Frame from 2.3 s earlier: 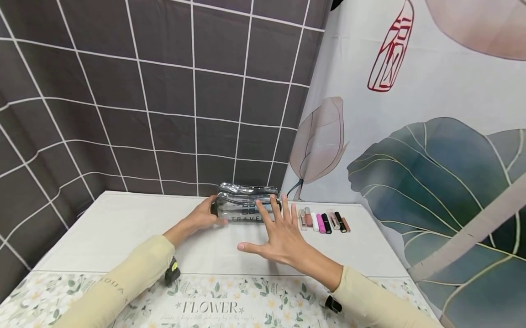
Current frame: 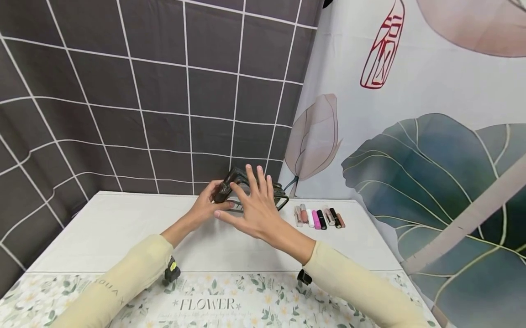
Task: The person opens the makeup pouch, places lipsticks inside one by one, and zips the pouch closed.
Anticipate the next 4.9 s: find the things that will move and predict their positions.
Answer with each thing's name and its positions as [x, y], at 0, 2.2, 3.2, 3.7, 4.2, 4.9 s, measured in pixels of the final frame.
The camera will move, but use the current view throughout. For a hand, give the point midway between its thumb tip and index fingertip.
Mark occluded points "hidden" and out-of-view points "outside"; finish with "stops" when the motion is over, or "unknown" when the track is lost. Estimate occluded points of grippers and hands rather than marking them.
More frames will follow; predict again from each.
left hand: [233, 194] [225, 193] [227, 204] [228, 205] [226, 208] [224, 209]
right hand: [227, 199] [222, 188] [226, 177] [233, 177] [238, 185] [253, 194]

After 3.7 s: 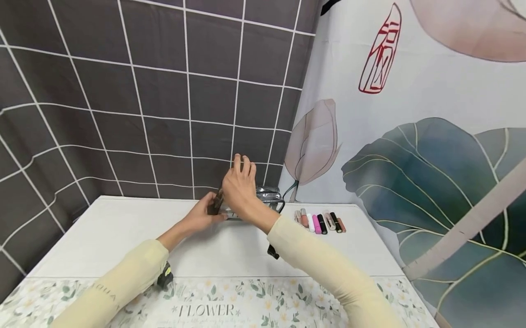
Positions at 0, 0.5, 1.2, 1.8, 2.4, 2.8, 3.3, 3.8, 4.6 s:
right hand: [232, 182] [238, 189] [253, 199] [273, 195] [280, 192] [281, 196] [281, 201] [282, 208] [282, 209]

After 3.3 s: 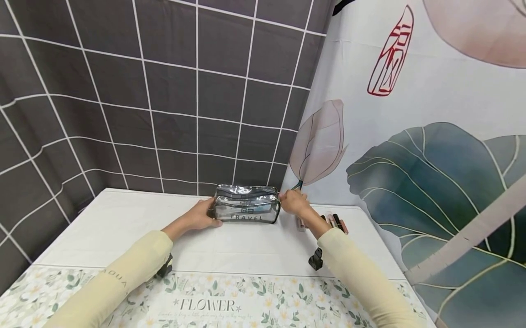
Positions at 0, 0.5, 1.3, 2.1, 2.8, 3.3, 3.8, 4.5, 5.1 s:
left hand: [225, 211] [226, 212] [222, 205] [232, 193] stops
right hand: [285, 200] [285, 208] [285, 208] [296, 206] [328, 214] [341, 219] unknown

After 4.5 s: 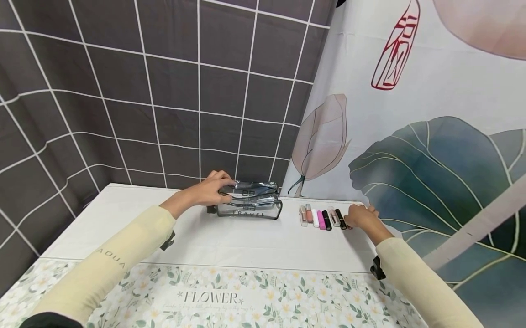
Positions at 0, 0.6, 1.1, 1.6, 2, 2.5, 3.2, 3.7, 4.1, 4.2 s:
peach-brown lip gloss tube: [348, 221] [349, 221] [348, 216] [338, 203] [321, 196] [310, 190] [296, 186] [289, 184] [277, 182] [274, 182]
right hand: [355, 222] [358, 222] [357, 215] [345, 207] [328, 202] [318, 197] [301, 189] [295, 189] [283, 187] [281, 187]

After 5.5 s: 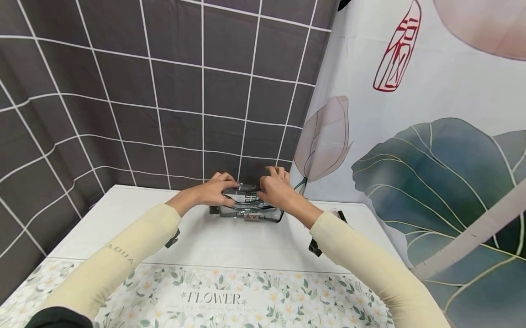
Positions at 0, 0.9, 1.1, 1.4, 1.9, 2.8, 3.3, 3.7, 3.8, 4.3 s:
right hand: [262, 193] [289, 187] [297, 190] [316, 197] [337, 209] [346, 216] [351, 219] [358, 220] stops

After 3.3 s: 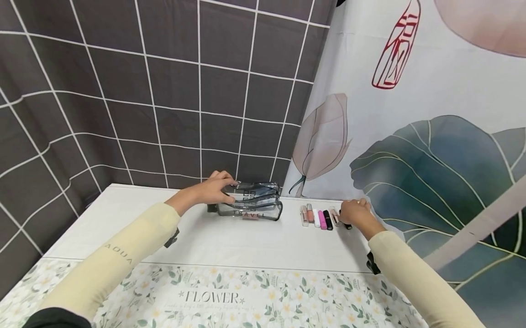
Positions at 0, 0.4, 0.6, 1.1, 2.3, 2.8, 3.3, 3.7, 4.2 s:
black lipstick with gold band: [345, 220] [348, 219] [347, 218] [347, 216] [326, 193] [309, 183] [292, 179] [280, 177] [263, 180]
right hand: [350, 217] [357, 219] [357, 218] [357, 217] [337, 202] [320, 193] [305, 187] [293, 182] [276, 184]

